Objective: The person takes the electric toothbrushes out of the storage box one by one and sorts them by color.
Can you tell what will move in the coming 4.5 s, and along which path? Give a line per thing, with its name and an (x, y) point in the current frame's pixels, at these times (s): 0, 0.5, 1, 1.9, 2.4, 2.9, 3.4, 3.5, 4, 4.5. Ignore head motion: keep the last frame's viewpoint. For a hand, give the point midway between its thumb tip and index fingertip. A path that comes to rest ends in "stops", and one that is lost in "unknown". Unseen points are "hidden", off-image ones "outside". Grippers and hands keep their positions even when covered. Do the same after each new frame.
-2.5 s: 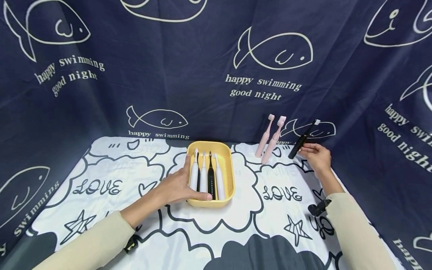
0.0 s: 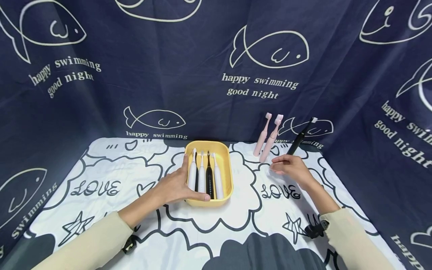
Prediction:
right hand: (276, 163) (268, 163) (256, 167) (244, 167) (239, 163) (236, 160) (232, 159) (230, 159) (221, 162) (210, 164)

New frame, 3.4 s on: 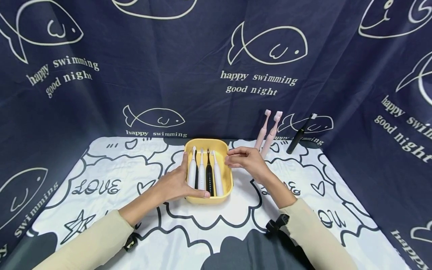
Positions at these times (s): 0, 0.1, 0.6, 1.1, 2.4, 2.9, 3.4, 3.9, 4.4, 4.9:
black electric toothbrush: (209, 176) (209, 176) (209, 176) (209, 176) (210, 177) (210, 176) (210, 172) (211, 168) (212, 165) (215, 162)
right hand: (232, 157) (229, 157) (220, 159) (210, 162) (212, 168) (210, 166) (209, 159) (212, 155) (214, 152) (220, 153)

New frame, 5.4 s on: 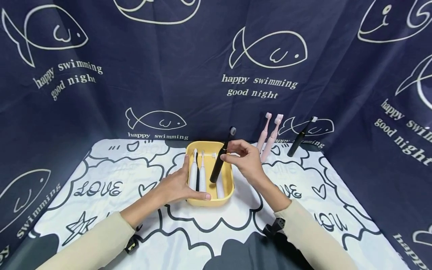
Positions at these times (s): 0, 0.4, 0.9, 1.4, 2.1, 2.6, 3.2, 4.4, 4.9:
black electric toothbrush: (221, 158) (231, 153) (241, 155) (250, 155) (263, 154) (275, 151) (289, 150) (305, 147) (309, 144)
right hand: (229, 151) (239, 149) (250, 151) (258, 151) (271, 150) (283, 148) (295, 146) (313, 144) (317, 141)

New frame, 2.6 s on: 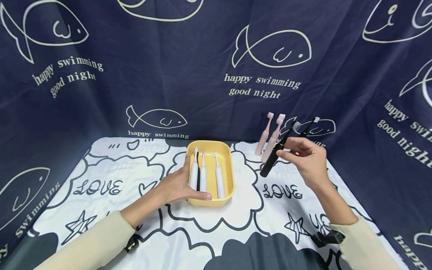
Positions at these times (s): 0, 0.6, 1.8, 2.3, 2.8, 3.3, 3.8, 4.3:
black electric toothbrush: (277, 151) (291, 150) (307, 147) (311, 145) (312, 144) (313, 143) (314, 141) (315, 140)
right hand: (286, 148) (298, 147) (315, 144) (320, 141) (321, 141) (322, 140) (321, 138) (323, 135)

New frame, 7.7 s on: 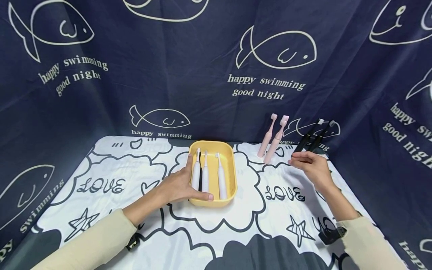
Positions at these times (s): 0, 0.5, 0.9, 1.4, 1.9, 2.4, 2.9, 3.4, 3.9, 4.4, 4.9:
black electric toothbrush: (200, 175) (200, 175) (200, 175) (200, 175) (200, 175) (200, 175) (200, 175) (200, 175) (200, 175) (200, 175) (209, 179)
right hand: (295, 158) (283, 155) (271, 156) (259, 158) (249, 159) (239, 158) (230, 160) (219, 164) (207, 167) (198, 171) (199, 175)

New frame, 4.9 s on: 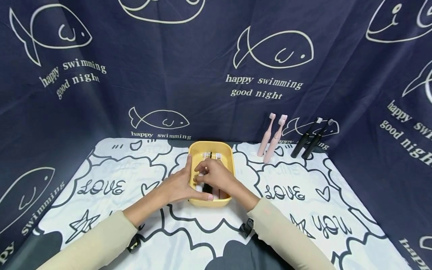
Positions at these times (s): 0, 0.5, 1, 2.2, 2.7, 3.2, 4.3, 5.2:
black electric toothbrush: (208, 179) (208, 177) (204, 175) (199, 175) (201, 168) (203, 164) (206, 157) (222, 156)
white electric toothbrush: (200, 175) (202, 174) (198, 173) (195, 167) (194, 166) (200, 175) stops
right hand: (199, 176) (210, 170) (205, 173) (202, 181) (203, 175) (206, 165) (210, 157) (227, 157)

